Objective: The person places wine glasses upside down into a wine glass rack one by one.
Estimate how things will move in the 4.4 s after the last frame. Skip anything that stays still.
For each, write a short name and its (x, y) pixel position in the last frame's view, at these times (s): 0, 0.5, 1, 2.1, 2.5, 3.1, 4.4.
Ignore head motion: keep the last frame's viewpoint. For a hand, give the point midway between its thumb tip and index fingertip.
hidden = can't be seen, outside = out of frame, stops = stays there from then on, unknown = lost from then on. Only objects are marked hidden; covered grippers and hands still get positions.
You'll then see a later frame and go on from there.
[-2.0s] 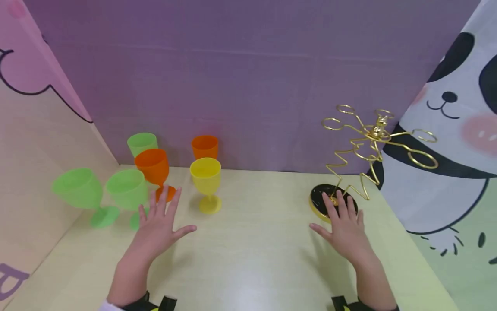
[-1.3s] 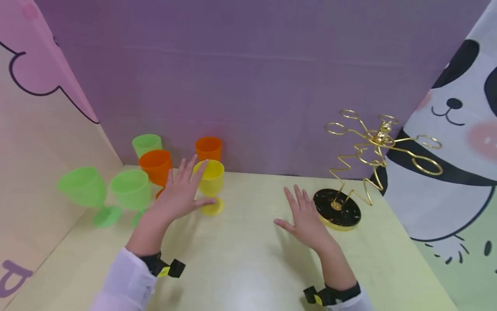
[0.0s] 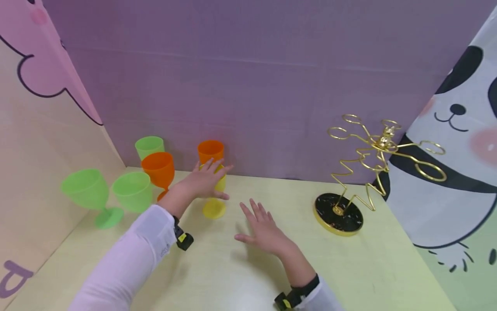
yellow plastic wine glass: (218, 186) (218, 186) (220, 180) (226, 176) (230, 187) (239, 200) (245, 204)
left hand: (232, 182) (229, 182) (226, 175) (212, 166) (212, 179) (224, 189) (233, 193)

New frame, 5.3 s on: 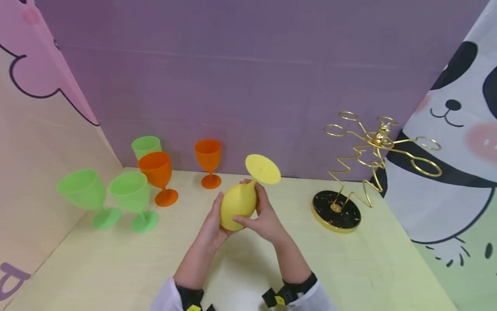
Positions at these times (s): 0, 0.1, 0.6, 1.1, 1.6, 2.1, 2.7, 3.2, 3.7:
yellow plastic wine glass: (241, 201) (242, 201) (241, 201) (246, 195) (272, 179) (295, 171) (313, 170) (322, 170) (328, 171)
left hand: (230, 192) (230, 193) (230, 192) (224, 185) (185, 163) (164, 159) (160, 166) (166, 173) (160, 177)
right hand: (242, 199) (242, 198) (240, 198) (248, 191) (273, 175) (297, 166) (317, 164) (325, 164) (331, 164)

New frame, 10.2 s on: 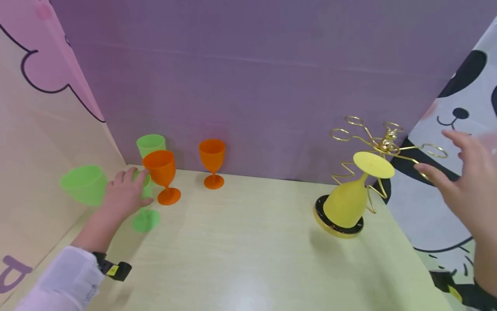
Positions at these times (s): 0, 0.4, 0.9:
right hand: (434, 146) (417, 126) (392, 131)

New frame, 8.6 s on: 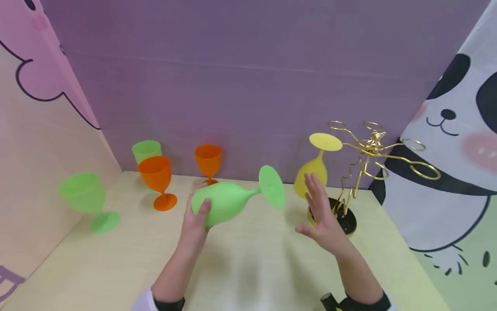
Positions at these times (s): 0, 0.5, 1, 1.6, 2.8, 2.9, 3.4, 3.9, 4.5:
green plastic wine glass: (229, 200) (246, 215) (250, 222) (259, 232) (263, 239) (263, 240) (263, 238) (263, 238) (281, 219)
left hand: (211, 190) (231, 202) (241, 207) (252, 217) (256, 226) (256, 226) (257, 225) (256, 224) (231, 207)
right hand: (303, 201) (291, 215) (281, 224) (274, 232) (264, 239) (264, 240) (263, 238) (263, 236) (282, 219)

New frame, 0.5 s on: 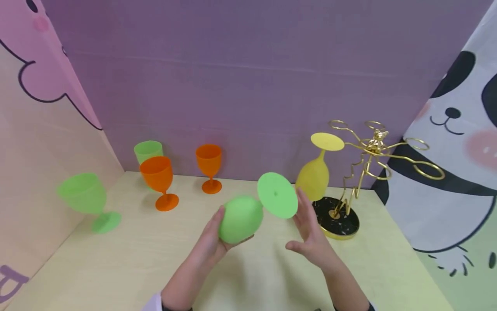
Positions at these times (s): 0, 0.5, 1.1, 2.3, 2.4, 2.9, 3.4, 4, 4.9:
green plastic wine glass: (247, 215) (251, 222) (261, 233) (264, 240) (264, 240) (264, 239) (264, 238) (282, 220) (323, 188)
left hand: (232, 203) (242, 208) (253, 217) (257, 226) (257, 226) (258, 226) (258, 225) (232, 207) (109, 149)
right hand: (292, 215) (282, 224) (275, 233) (265, 239) (265, 240) (264, 238) (264, 237) (283, 219) (326, 183)

